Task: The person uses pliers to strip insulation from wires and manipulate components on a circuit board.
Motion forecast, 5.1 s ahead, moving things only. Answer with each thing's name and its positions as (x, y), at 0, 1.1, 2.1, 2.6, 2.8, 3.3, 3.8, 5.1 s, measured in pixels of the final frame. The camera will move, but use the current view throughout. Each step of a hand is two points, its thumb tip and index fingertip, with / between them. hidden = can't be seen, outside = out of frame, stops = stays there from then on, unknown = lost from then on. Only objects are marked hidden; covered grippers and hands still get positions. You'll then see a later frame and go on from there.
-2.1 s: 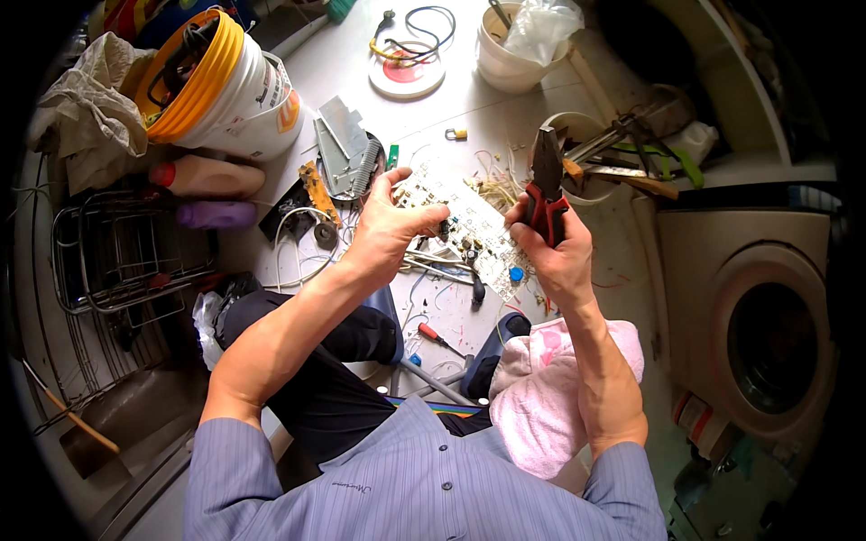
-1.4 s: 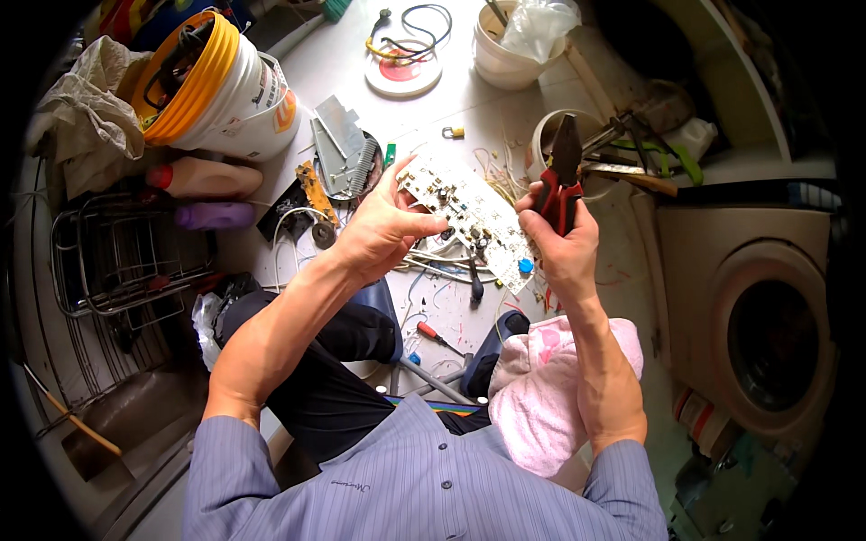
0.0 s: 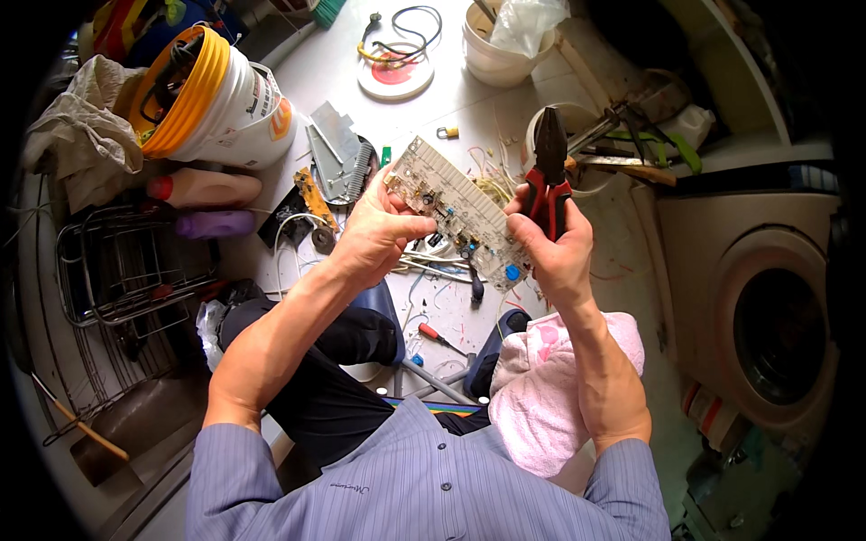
red and black combination pliers: (548, 176) (523, 168) (489, 221) (537, 212) (550, 210) (536, 221) (491, 211) (471, 218)
white circuit board: (457, 212) (437, 217) (437, 265) (458, 247) (327, 249) (230, 296) hidden (235, 348)
crumpled white plastic bag: (211, 329) (211, 329) (211, 329) (211, 329) (211, 329) (229, 331) (245, 333) (250, 325)
left hand: (439, 223)/(429, 160) (417, 204)/(400, 163) (418, 283)/(418, 243) (405, 238)/(412, 222) (295, 244)/(297, 228) (203, 278)/(203, 277) (291, 326)/(289, 320) (217, 335)/(217, 336)
right hand: (515, 218)/(521, 191) (497, 206)/(499, 188) (476, 258)/(472, 235) (522, 230)/(508, 219) (532, 214)/(522, 201) (518, 230)/(517, 224) (483, 228)/(485, 230) (471, 240)/(473, 235)

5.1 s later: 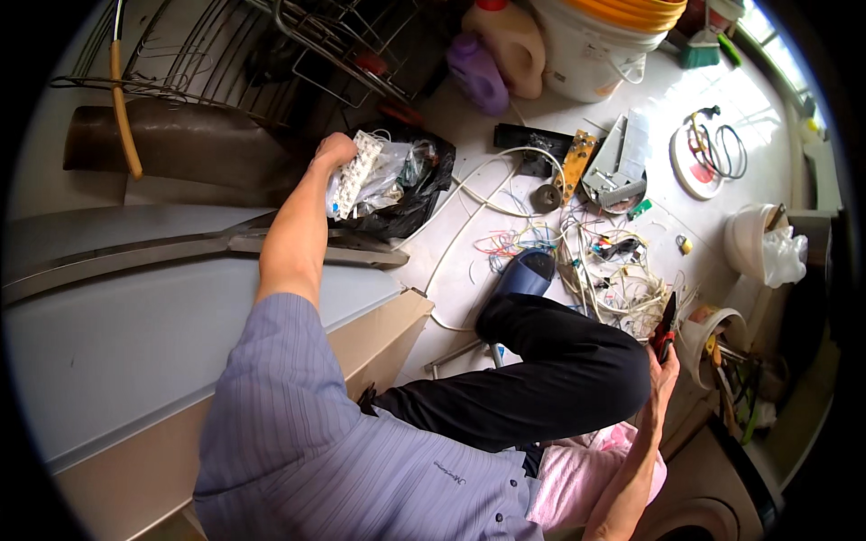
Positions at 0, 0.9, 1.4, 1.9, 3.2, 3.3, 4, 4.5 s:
red and black combination pliers: (664, 333) (652, 328) (663, 326) (666, 325) (695, 411) (704, 424) (698, 425) (697, 417)
white circuit board: (353, 176) (398, 199) (339, 153) (317, 106) (702, 301) (693, 298) (733, 326) (735, 326)
crumpled white plastic bag: (390, 173) (398, 178) (370, 171) stops
left hand: (351, 148)/(347, 148) (396, 193)/(396, 190) (324, 131)/(328, 131) (290, 94)/(292, 92) (716, 293)/(725, 286) (724, 317)/(742, 298) (747, 315)/(750, 312) (755, 313)/(754, 307)
right hand: (650, 344)/(651, 340) (642, 342)/(649, 339) (653, 342)/(658, 339) (655, 346)/(660, 341) (684, 415)/(687, 407) (688, 434)/(692, 424) (686, 431)/(680, 436) (684, 423)/(680, 429)

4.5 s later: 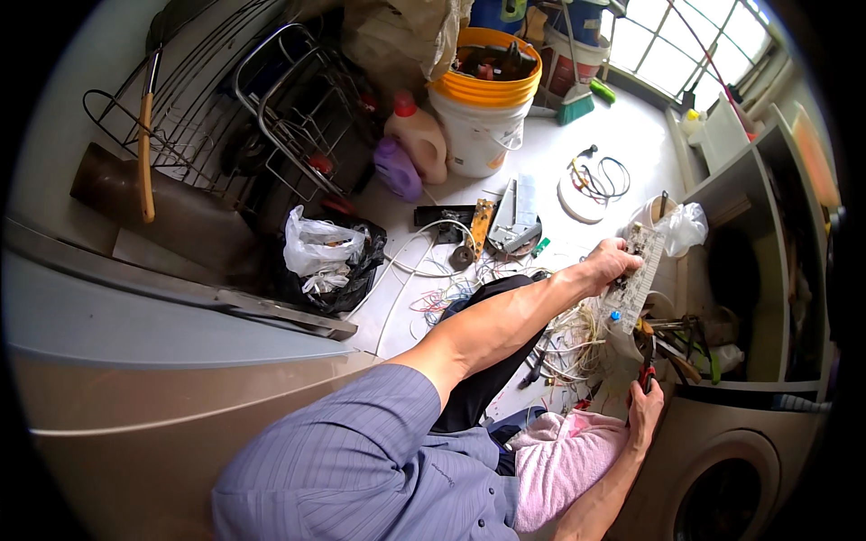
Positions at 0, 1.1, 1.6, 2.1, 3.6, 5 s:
red and black combination pliers: (647, 372) (640, 369) (635, 367) (645, 339) (650, 346) (651, 365)
white circuit board: (632, 279) (626, 273) (611, 262) (628, 300) (646, 305) (638, 334)
left hand: (643, 260)/(641, 258) (640, 243)/(641, 256) (620, 229)/(624, 242) (635, 286)/(636, 281) (576, 256)/(567, 243) (372, 81)/(363, 69)
right hand: (638, 382)/(637, 390) (633, 381)/(634, 385) (632, 377)/(634, 379) (630, 340)/(627, 338) (633, 346)/(633, 340) (638, 366)/(640, 360)

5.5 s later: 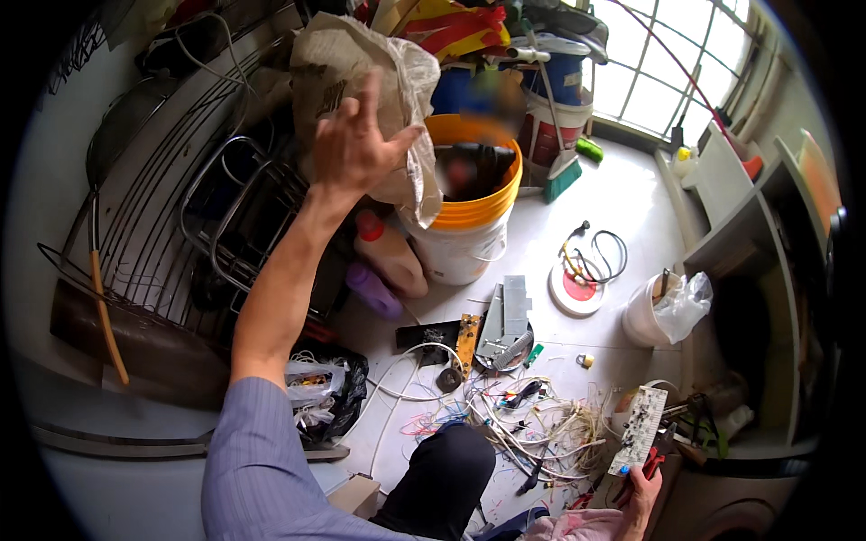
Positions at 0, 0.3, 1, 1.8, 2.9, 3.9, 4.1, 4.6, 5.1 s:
white circuit board: (639, 430) (640, 432) (649, 443) (654, 440) (640, 427) (661, 420) (667, 422) (671, 427) (629, 375)
beige woven sack: (368, 108) (353, 102) (327, 138) (356, 127) (384, 147) stops
left hand: (407, 129)/(379, 79) (362, 120)/(353, 120) (247, 180)/(239, 180) (326, 138)/(292, 89) (644, 434)/(643, 432) (651, 440)/(645, 429) (657, 452)/(650, 436) (656, 475)/(659, 462) (638, 403)/(638, 396)

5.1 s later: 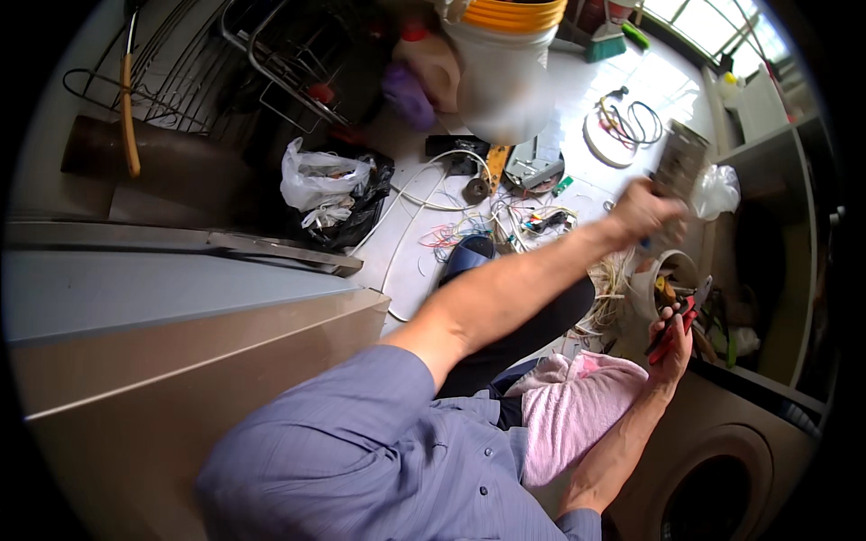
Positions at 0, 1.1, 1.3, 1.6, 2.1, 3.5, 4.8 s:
red and black combination pliers: (682, 316) (661, 317) (666, 316) (663, 311) (692, 306) (669, 431) (699, 372)
white circuit board: (673, 183) (399, 235) (396, 233) (392, 232) hidden hidden hidden
left hand: (682, 214)/(680, 211) (406, 230)/(392, 232) (398, 230)/(385, 228) (403, 227)/(393, 221) (461, 149)/(456, 147) (535, 382)/(526, 377) (532, 323)/(519, 313)
right hand: (680, 320)/(679, 306) (647, 314)/(647, 314) (651, 313)/(651, 313) (648, 309)/(647, 311) (671, 310)/(668, 314) (667, 425)/(670, 415) (694, 365)/(689, 362)

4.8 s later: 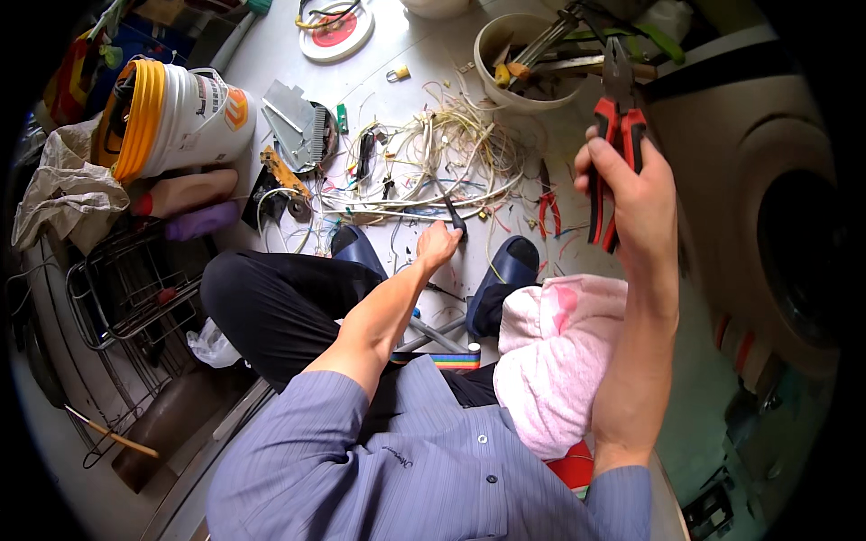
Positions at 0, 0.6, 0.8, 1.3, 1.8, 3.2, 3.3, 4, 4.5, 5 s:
red and black combination pliers: (618, 135) (590, 124) (581, 126) (565, 119) (574, 115) (513, 102) (516, 93) (584, 128) (573, 130) (576, 125)
black-handled screwdriver: (455, 216) (450, 241) (452, 268) (443, 280) stops
bundle of white cables: (433, 183) (433, 183) (433, 183) (417, 190) (433, 187) (314, 164) (322, 152) (411, 176) (443, 164) (443, 164)
small metal component: hidden (461, 253) (461, 253) (461, 253) (461, 253) (461, 253) (461, 253) (461, 253) (466, 244) (453, 232)
left hand: (458, 233)/(445, 235) (454, 258)/(450, 255) (439, 281)/(437, 277) (429, 200)/(424, 188) (430, 189)/(432, 194) (360, 71)/(378, 65) (368, 70)/(386, 61) (388, 142)/(373, 143) (466, 258)/(458, 246) (453, 234)/(454, 229)
right hand: (595, 137)/(590, 136) (568, 134)/(563, 135) (560, 137)/(557, 138) (544, 131)/(542, 133) (558, 127)/(556, 128) (482, 118)/(491, 109) (480, 108)/(488, 97) (555, 129)/(556, 132) stops

